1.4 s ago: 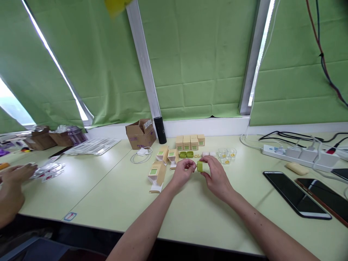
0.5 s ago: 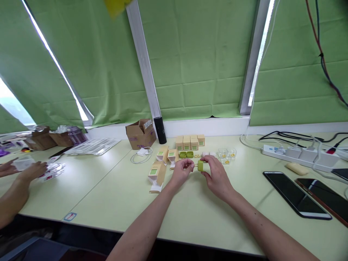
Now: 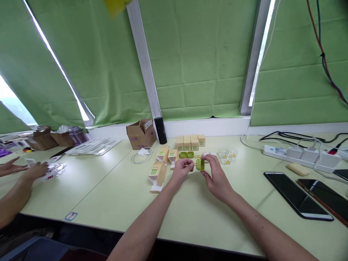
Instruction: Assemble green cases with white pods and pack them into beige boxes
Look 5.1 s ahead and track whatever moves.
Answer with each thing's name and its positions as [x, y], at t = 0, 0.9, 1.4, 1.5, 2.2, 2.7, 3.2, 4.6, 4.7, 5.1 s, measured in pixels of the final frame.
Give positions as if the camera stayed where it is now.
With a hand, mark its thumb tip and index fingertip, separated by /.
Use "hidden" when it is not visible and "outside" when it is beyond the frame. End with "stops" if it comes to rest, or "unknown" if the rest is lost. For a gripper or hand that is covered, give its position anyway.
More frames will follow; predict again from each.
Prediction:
left hand: [196, 164]/[194, 166] [199, 169]/[200, 157] [200, 169]/[200, 157] [200, 169]/[200, 157] [197, 169]/[199, 157] [197, 168]/[200, 157] [197, 168]/[199, 157] [197, 166]/[197, 155] [197, 165]/[197, 156] [195, 161]/[194, 161]

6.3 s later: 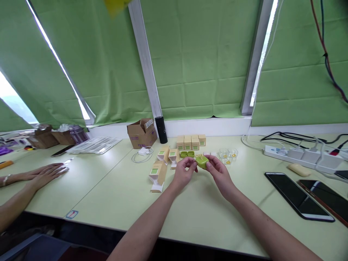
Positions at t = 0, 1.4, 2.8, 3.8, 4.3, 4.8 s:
green square case lid: [202, 161] [189, 155] [189, 155] [192, 157] [194, 159] [196, 159]
left hand: [198, 162]/[196, 165] [186, 157]/[186, 150] [185, 156]/[186, 151] [189, 158]/[190, 152] [192, 158]/[193, 152] [199, 162]/[196, 155]
right hand: [207, 162]/[204, 158] [214, 165]/[211, 158] [212, 154]/[208, 156] [206, 164]/[206, 155] [202, 160]/[203, 156] [201, 161]/[202, 158]

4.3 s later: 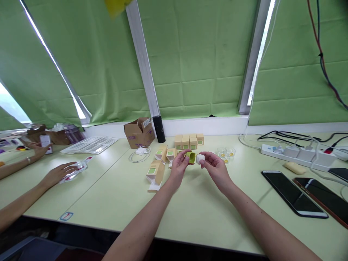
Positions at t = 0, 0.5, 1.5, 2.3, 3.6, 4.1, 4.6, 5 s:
left hand: [189, 157]/[190, 152] [196, 162]/[194, 155] [202, 166]/[196, 159] [197, 163]/[194, 152] [198, 164]/[198, 156] stops
right hand: [200, 160]/[201, 155] [199, 160]/[200, 157] [199, 160]/[198, 156] [199, 160]/[200, 159] [201, 166]/[194, 159] stops

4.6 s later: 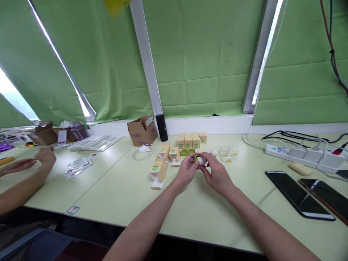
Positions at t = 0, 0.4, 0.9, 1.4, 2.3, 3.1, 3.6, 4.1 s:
left hand: [200, 161]/[200, 155] [201, 160]/[200, 155] [205, 163]/[201, 155] [203, 161]/[202, 157] [197, 159]/[201, 155] [197, 158]/[201, 155] [195, 156]/[198, 156] [194, 156]/[195, 160]
right hand: [202, 165]/[198, 156] [203, 165]/[199, 158] [204, 167]/[199, 157] [204, 166]/[198, 156] [203, 164]/[200, 158] [202, 165]/[200, 155] [202, 162]/[206, 155] [202, 160]/[207, 158]

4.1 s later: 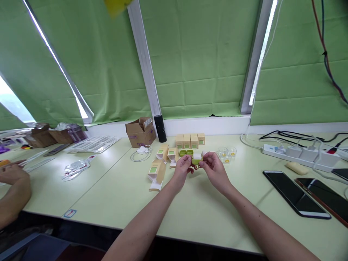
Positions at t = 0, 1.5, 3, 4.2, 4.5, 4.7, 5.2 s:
green square case lid: [196, 162] [195, 158] [188, 153] [187, 153] [187, 153] [187, 153] [191, 155]
small gold ring fastener: [197, 167] [191, 155] [183, 151] [182, 152] hidden hidden hidden
white pod: [197, 156] [199, 162] [191, 155] [190, 154] [190, 154] [190, 156] [193, 158]
clear case with yellow piece: [226, 159] [226, 159] [210, 152] [202, 165] [198, 168] [197, 170] [198, 166]
left hand: [192, 157]/[193, 161] [198, 160]/[197, 160] [187, 153]/[190, 157] [185, 153]/[188, 156] [186, 153]/[189, 157] [187, 153]/[189, 158] [191, 155]/[192, 160]
right hand: [200, 161]/[205, 159] [207, 155]/[203, 161] [217, 153]/[215, 151] [201, 168]/[203, 155] [198, 170]/[201, 158] [198, 169]/[200, 159] [200, 164]/[200, 159]

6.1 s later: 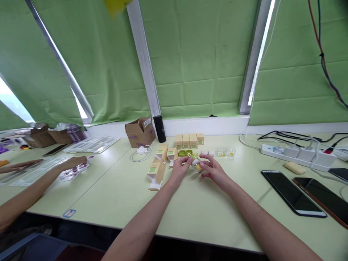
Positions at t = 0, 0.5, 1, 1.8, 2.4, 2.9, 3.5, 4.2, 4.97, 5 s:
left hand: [194, 158]/[194, 162] [195, 159]/[195, 161] [195, 159]/[195, 160] [196, 160]/[196, 161] [197, 161]/[196, 160] [197, 162]/[196, 160] [197, 163]/[193, 156] [199, 167]/[195, 155] stops

